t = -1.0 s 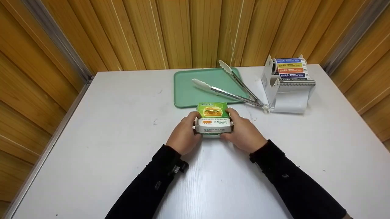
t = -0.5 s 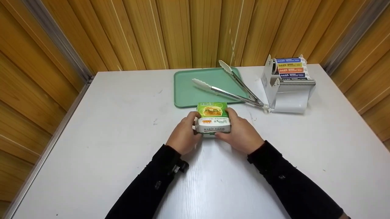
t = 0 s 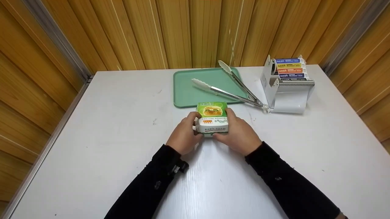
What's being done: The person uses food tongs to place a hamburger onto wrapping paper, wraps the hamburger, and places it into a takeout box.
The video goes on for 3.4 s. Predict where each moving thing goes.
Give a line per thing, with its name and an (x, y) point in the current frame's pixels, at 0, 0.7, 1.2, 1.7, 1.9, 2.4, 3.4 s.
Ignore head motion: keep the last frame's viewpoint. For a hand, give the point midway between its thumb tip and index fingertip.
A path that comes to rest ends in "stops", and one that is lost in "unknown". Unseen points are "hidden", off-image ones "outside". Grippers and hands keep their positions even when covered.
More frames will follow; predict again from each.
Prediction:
left hand: (205, 128) (206, 129) (204, 129) (204, 130) (207, 126) (203, 119) (202, 117)
right hand: (221, 125) (220, 124) (220, 125) (220, 125) (223, 119) stops

